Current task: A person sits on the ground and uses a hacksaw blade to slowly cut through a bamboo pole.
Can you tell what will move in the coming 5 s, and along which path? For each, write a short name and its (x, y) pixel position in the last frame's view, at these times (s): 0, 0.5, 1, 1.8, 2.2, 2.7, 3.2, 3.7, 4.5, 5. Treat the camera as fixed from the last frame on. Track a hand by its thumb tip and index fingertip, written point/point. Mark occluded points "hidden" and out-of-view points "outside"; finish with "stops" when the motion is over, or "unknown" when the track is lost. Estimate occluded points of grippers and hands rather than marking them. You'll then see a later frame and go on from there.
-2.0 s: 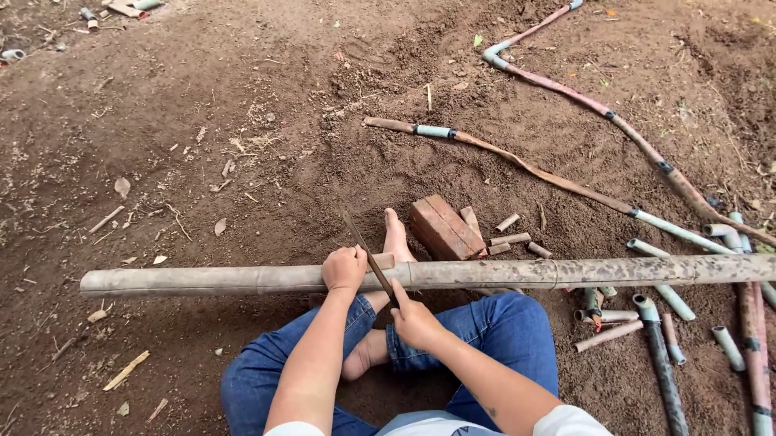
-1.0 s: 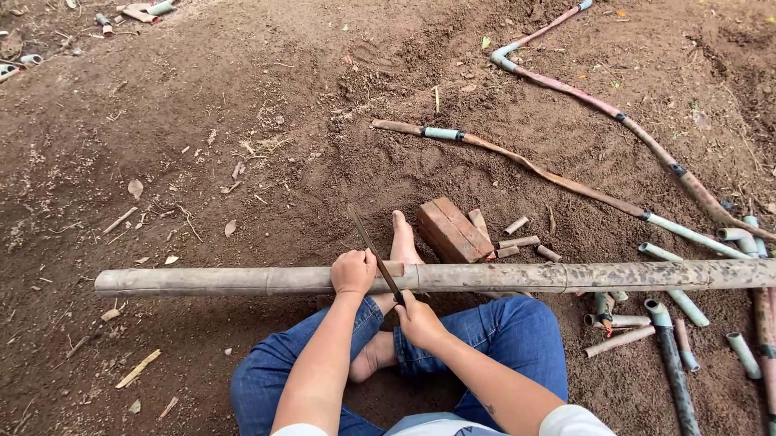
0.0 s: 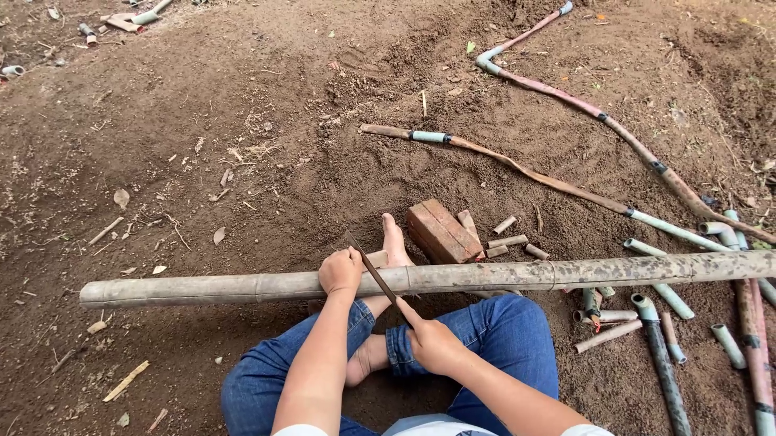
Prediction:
hacksaw blade: (380, 281) (361, 254) (367, 264) (370, 267) (355, 251) (375, 278) (366, 266) (375, 280) (361, 260) (371, 270)
right hand: (412, 334)/(404, 298) (384, 287)/(374, 264) (386, 299)/(378, 275) (397, 304)/(386, 281) (380, 285)/(369, 260) (405, 322)/(395, 296) (390, 305)/(382, 280) (403, 323)/(392, 296) (391, 303)/(382, 279) (401, 326)/(394, 294)

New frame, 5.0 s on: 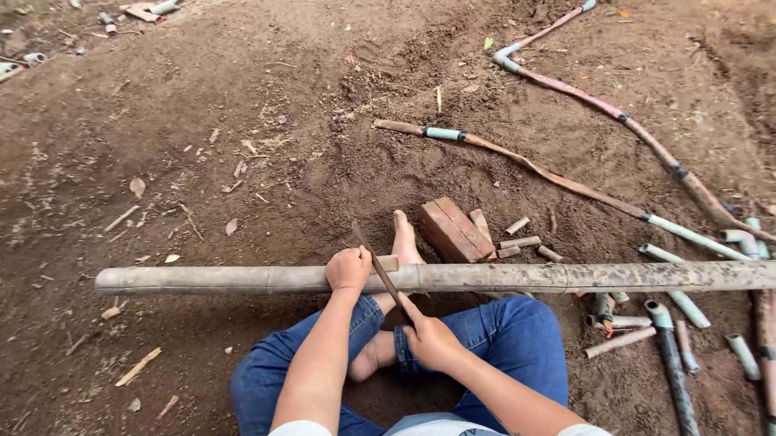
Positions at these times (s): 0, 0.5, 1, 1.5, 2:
hacksaw blade: (381, 270) (371, 256) (381, 269) (376, 253) (394, 227)
short bamboo piece: (381, 264) (380, 260) (383, 263) (378, 251) (386, 228)
left hand: (363, 248)/(358, 262) (362, 249)/(358, 262) (364, 248)/(361, 262) (359, 241)/(354, 253) (370, 215)/(369, 228)
right hand: (410, 327)/(403, 295) (395, 297)/(388, 270) (408, 326)/(403, 287) (407, 305)/(398, 274) (423, 286)/(418, 259)

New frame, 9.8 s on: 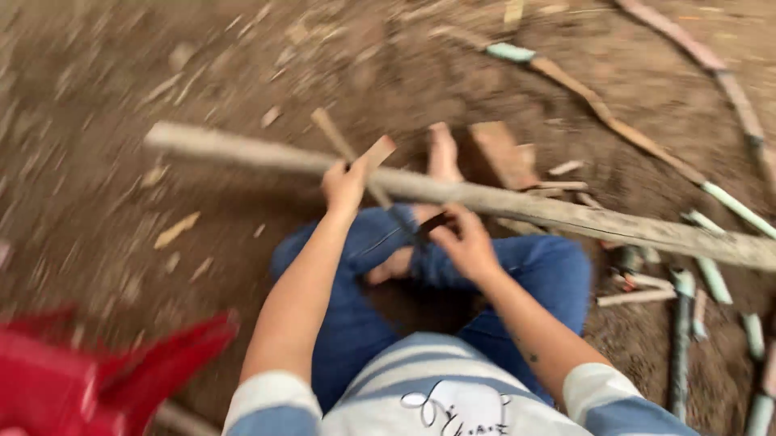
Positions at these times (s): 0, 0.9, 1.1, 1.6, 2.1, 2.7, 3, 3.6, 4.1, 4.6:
hacksaw blade: (364, 176) (420, 207) (421, 211) (418, 213) (420, 215) (413, 196) (417, 211) (408, 209) (415, 207) (415, 205)
short bamboo piece: (373, 156) (417, 198) (416, 202) (414, 207) (419, 209) (418, 206) (417, 208) (407, 211) (415, 211) (418, 212)
left hand: (369, 159)/(359, 161) (410, 197)/(404, 202) (406, 209)/(406, 202) (397, 209)/(395, 209) (401, 209)/(398, 212) (401, 208)/(399, 212) (399, 209)/(396, 214) (389, 211)/(383, 214) (403, 192)/(394, 205) (406, 194)/(396, 207)
right hand: (433, 232)/(446, 208) (430, 260)/(429, 236) (435, 262)/(434, 235) (431, 261)/(429, 232) (434, 270)/(433, 240) (429, 245)/(425, 219) (436, 263)/(431, 235) (428, 271)/(424, 233) (434, 266)/(430, 237) (429, 249)/(425, 222)

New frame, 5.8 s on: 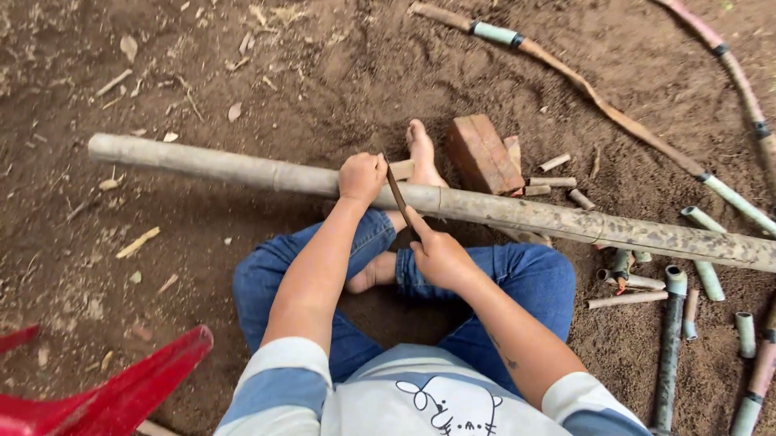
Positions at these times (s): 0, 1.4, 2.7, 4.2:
right hand: (416, 245)/(412, 209) (419, 252)/(418, 217) (417, 251)/(417, 217) (406, 231)/(406, 200)

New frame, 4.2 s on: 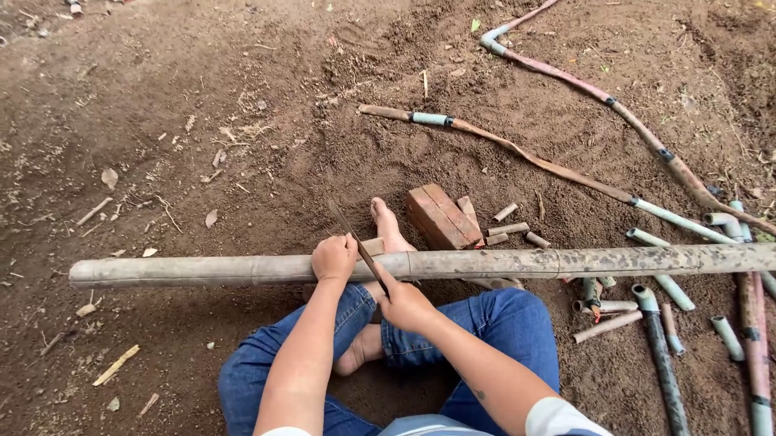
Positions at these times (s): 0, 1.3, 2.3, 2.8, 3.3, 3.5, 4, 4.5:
right hand: (383, 294)/(379, 266) (378, 285)/(374, 257) (379, 288)/(373, 257) (384, 301)/(380, 269) (385, 310)/(381, 276) (376, 287)/(372, 258) (379, 299)/(375, 268) (386, 321)/(383, 280)

